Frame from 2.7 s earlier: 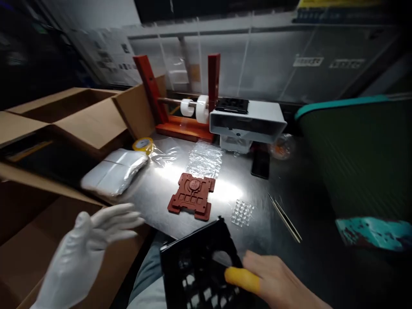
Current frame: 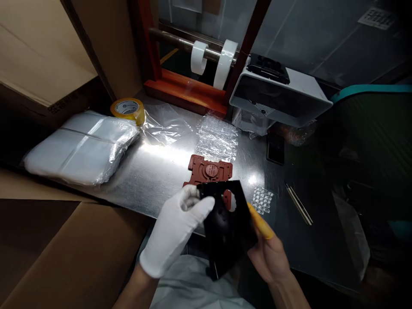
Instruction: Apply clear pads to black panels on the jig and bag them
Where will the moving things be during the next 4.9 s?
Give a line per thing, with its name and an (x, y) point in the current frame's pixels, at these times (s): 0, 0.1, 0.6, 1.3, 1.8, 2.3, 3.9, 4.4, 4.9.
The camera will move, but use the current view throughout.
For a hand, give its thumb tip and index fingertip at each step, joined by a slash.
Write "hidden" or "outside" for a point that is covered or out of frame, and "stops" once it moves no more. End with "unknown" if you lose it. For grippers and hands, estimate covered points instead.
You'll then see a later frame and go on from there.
black plastic panel: (227, 225) (233, 218) (222, 224) (211, 187) (205, 181) (208, 181) (208, 181) (210, 179) (211, 179)
left hand: (212, 195)/(205, 204) (210, 203)/(207, 205) (223, 223)/(186, 182) (207, 174)/(201, 169) (203, 171)/(188, 179) (203, 168)/(188, 185) unknown
right hand: (256, 216)/(245, 205) (270, 227)/(256, 213) (233, 248)/(232, 223) (236, 211)/(229, 200) (246, 221)/(240, 215) (227, 207)/(230, 200) (215, 179)/(221, 160) (231, 179)/(237, 161) (300, 197)/(306, 190)

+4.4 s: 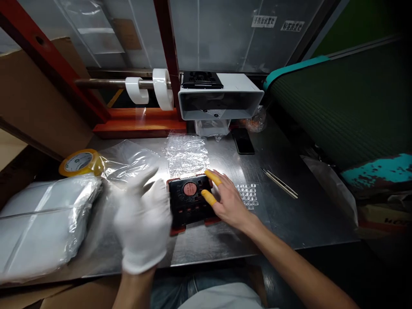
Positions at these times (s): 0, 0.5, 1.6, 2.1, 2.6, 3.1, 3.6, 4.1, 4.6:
metal tweezers: (281, 183) (280, 180) (203, 191) (202, 191) (201, 191) (202, 188) (201, 191) (200, 192) (240, 192)
right hand: (205, 194)/(205, 173) (276, 180)/(279, 170) (199, 192)/(198, 189) (199, 191)/(199, 189) (197, 191)/(200, 190) (199, 189)/(198, 186) (199, 192)/(200, 189) (197, 192)/(202, 192) (236, 191)/(234, 187)

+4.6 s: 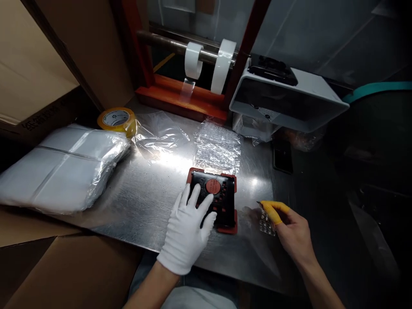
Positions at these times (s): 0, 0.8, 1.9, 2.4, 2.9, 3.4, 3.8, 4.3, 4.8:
metal tweezers: (273, 214) (261, 212) (225, 193) (322, 229) (342, 246) (342, 246) (342, 246) (313, 249) (293, 254)
clear backing film strip: hidden hidden hidden hidden (277, 236) (275, 241) (274, 256) stops
left hand: (209, 214)/(212, 198) (196, 230)/(199, 215) (198, 222)/(193, 203) (202, 218)/(204, 203) (276, 239)/(286, 222) (269, 237)/(272, 216) (273, 273)/(283, 266) (267, 285)/(282, 277) (269, 285)/(280, 273)
right hand: (267, 211)/(265, 204) (262, 218)/(254, 208) (223, 194)/(221, 191) (317, 226)/(315, 222) (291, 253)/(290, 239) (302, 262)/(301, 254) (323, 271)/(331, 260) (309, 254)/(299, 236) (292, 254)/(284, 245)

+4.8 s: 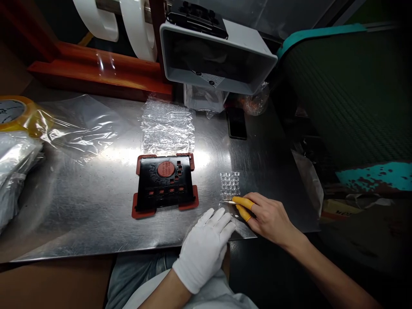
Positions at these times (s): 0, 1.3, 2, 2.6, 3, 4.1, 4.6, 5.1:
metal tweezers: (243, 208) (246, 219) (348, 215) (277, 196) (271, 198) stops
clear backing film strip: (232, 215) (225, 211) (331, 201) hidden hidden hidden hidden hidden
small clear pad: hidden hidden hidden hidden hidden (235, 190) (181, 187) (181, 189)
left hand: (228, 239)/(236, 226) (209, 207)/(216, 187) (236, 237)/(229, 235) (229, 229)/(236, 220) (225, 226)/(229, 208) (225, 228)/(229, 209) unknown
right hand: (244, 208)/(239, 203) (248, 221)/(242, 218) (336, 214)/(336, 214) (277, 199)/(278, 195) (247, 199)/(244, 192) (236, 198)/(234, 189) (185, 192)/(182, 187) (199, 198)/(197, 186)

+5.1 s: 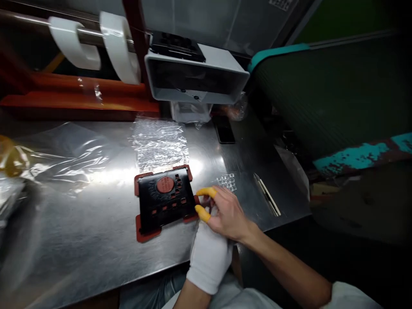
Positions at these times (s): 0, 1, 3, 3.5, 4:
small clear pad: hidden (240, 195) (175, 203) stops
right hand: (204, 207)/(200, 196) (246, 197)/(243, 197) (180, 208)/(178, 205) (238, 203)/(235, 196) (239, 201)/(234, 196)

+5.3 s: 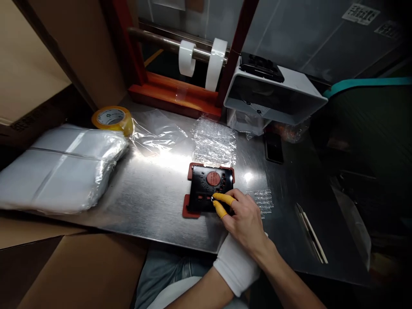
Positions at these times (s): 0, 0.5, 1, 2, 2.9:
small clear pad: hidden hidden hidden (276, 214) (199, 196)
right hand: (219, 203)/(214, 195) (214, 200)/(211, 195) (247, 215)/(245, 210) (282, 219)/(280, 213) (208, 200)/(204, 193)

